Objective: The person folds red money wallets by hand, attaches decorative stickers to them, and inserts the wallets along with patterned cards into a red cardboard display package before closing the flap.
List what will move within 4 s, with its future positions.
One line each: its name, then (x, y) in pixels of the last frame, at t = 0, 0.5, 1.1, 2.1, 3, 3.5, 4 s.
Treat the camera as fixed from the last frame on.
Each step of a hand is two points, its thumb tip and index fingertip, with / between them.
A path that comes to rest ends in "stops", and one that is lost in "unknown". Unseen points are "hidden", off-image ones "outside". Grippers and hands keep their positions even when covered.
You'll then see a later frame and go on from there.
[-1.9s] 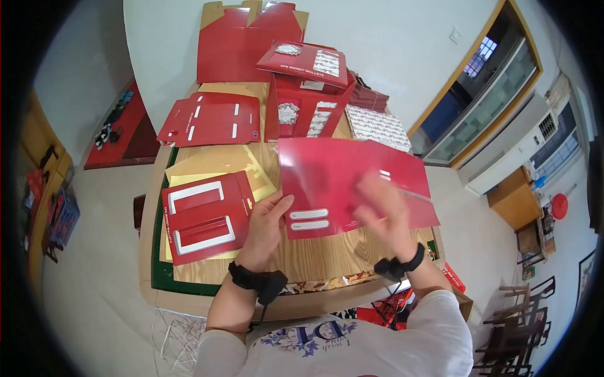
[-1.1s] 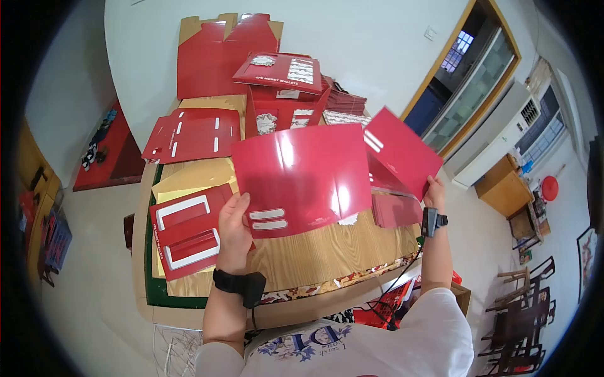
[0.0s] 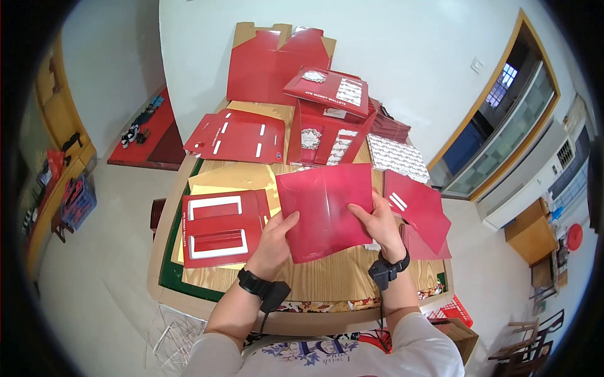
red money wallet sheet: (326, 210) (310, 236) (265, 203) (297, 214) (288, 226) (282, 232) (240, 221)
left hand: (297, 213)/(306, 200) (310, 230)/(318, 224) (257, 197)/(258, 192) (294, 209)/(299, 203) (290, 209)/(293, 208) (297, 216)/(306, 212) (265, 207)/(274, 198)
right hand: (350, 206)/(350, 192) (309, 236)/(305, 207) (305, 183)/(302, 182) (312, 228)/(309, 223) (398, 228)/(394, 215) (337, 194)/(337, 190) (236, 178)/(240, 174)

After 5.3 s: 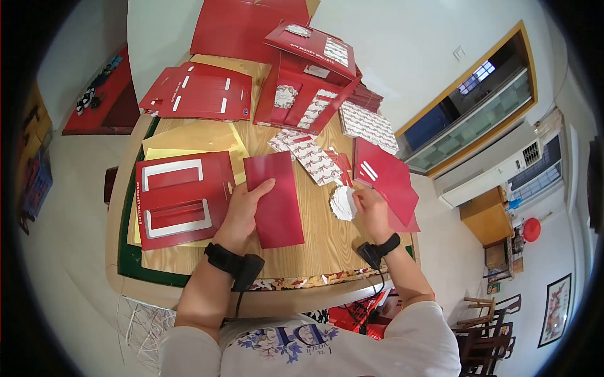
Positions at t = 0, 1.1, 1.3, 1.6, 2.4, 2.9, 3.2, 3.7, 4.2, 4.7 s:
red money wallet sheet: (275, 199) (275, 206) (284, 226) stops
white round decorative sticker: (343, 203) (344, 170) (285, 174) (286, 186) (293, 191) (291, 192) (292, 191) (292, 192) (256, 165) (270, 173)
left hand: (272, 180)/(275, 177) (275, 186)/(255, 154) (279, 187)/(287, 182) (284, 190)/(286, 195) (290, 195)/(289, 200) (288, 195)/(289, 197) (288, 195)/(290, 197) (289, 196)/(291, 196) (248, 171)/(255, 176) (260, 177)/(265, 184)
right hand: (356, 197)/(359, 194) (362, 178)/(364, 177) (303, 192)/(302, 188) (295, 200)/(298, 191) (301, 193)/(303, 187) (302, 195)/(303, 188) (302, 194)/(303, 189) (302, 195)/(304, 190) (289, 280)/(284, 278) (296, 235)/(294, 223)

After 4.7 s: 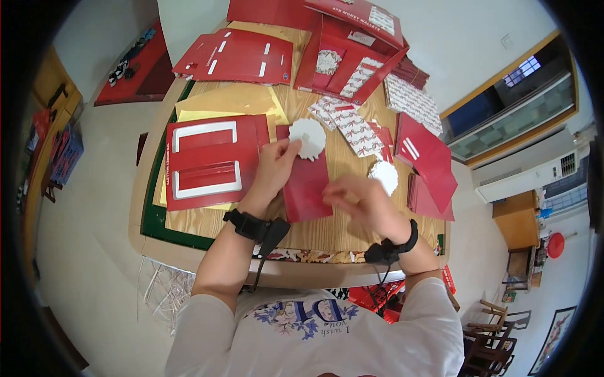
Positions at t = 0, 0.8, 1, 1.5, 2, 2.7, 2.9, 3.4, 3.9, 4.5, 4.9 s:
red money wallet sheet: (305, 181) (314, 174) (311, 170) (309, 173) (308, 173) (309, 172) (308, 173) (312, 154) (311, 125) (311, 114) (303, 103)
white round decorative sticker: (308, 139) (351, 132) (331, 142) (308, 159) (308, 159) (309, 157) (307, 158) (312, 136) (305, 109) (307, 103) (305, 102)
left hand: (296, 142)/(301, 150) (307, 144)/(294, 115) (304, 145)/(299, 125) (287, 135)/(295, 127) (288, 136)/(298, 128) (310, 147)/(307, 136) (309, 149)/(306, 138) (314, 151)/(318, 146) (308, 120)/(306, 116) (308, 111)/(296, 108) (306, 125)/(294, 108)
right hand: (328, 206)/(328, 193) (368, 133)/(368, 127) (347, 141)/(347, 135) (323, 154)/(323, 151) (322, 153)/(322, 150) (321, 153)/(323, 151) (324, 145)/(329, 145) (324, 135)/(326, 136) (311, 66)/(315, 74) (313, 70)/(316, 76) (403, 135)/(407, 130)

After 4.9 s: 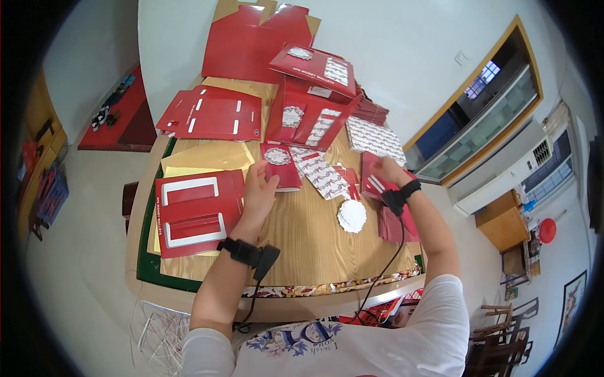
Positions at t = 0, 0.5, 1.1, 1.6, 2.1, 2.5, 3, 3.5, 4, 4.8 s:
red money wallet sheet: (385, 179) (390, 180) (298, 198) (313, 198) (416, 158) (402, 193) (388, 185) stops
red money wallet sheet: hidden hidden hidden hidden (314, 192) (322, 196) (311, 196) (305, 199) (297, 220) (278, 199)
left hand: (277, 177)/(265, 163) (277, 198)/(279, 193) (280, 199)/(290, 193) (275, 195)/(285, 192) (257, 188)/(269, 188) (261, 189)/(273, 188) (272, 196)/(264, 175) (273, 198)/(280, 185) (292, 207)/(305, 203) (266, 192)/(276, 187)
right hand: (367, 172)/(371, 167) (386, 192)/(388, 184) (327, 254)/(318, 234) (393, 198)/(394, 205) (445, 179)/(439, 177) (415, 174)/(415, 168) (332, 186)/(334, 175) (321, 188)/(322, 176) (295, 216)/(286, 201) (295, 219)/(288, 217)

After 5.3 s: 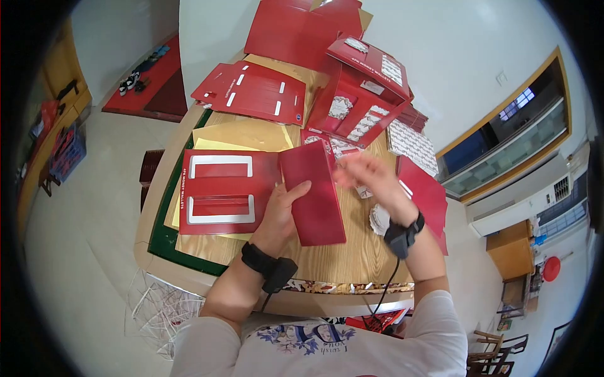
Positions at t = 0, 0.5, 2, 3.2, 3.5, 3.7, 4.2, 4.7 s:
red money wallet sheet: (312, 193) (319, 205) stops
left hand: (308, 181)/(314, 173) (314, 193)/(325, 186) stops
right hand: (346, 166)/(338, 163) (266, 137)/(268, 135) (356, 159)/(358, 160) (360, 271)/(358, 267) (353, 282)/(350, 278) (388, 231)/(391, 222) stops

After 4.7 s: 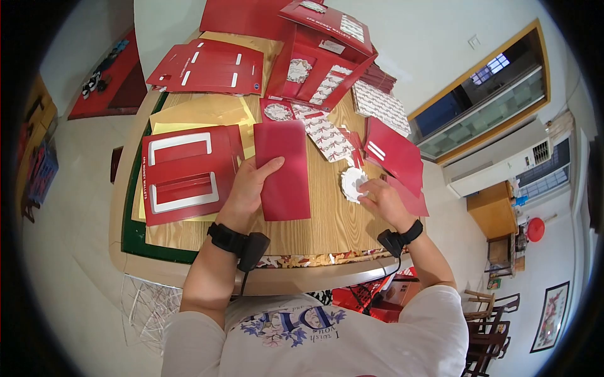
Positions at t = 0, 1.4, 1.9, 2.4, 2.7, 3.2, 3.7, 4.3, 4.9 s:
red money wallet sheet: (283, 171) (283, 170) (283, 170) (284, 174) (285, 175) (285, 175) (285, 175) (292, 174) (294, 177)
white round decorative sticker: (354, 184) (354, 184) (354, 184) (354, 184) (356, 182) (363, 175) (357, 160) (298, 171) (295, 169)
left hand: (280, 159)/(286, 153) (280, 160)/(285, 153) (280, 159)/(286, 153) (286, 161)/(260, 125) (285, 164)/(263, 129) (287, 164)/(267, 130) (284, 163)/(265, 133) (276, 155)/(282, 143) (275, 155)/(285, 146)
right hand: (363, 199)/(362, 190) (364, 200)/(364, 194) (366, 194)/(365, 191) (369, 190)/(367, 183) (365, 189)/(366, 173) (375, 184)/(375, 176) (359, 175)/(353, 167) (311, 170)/(309, 159) (306, 166)/(303, 154)

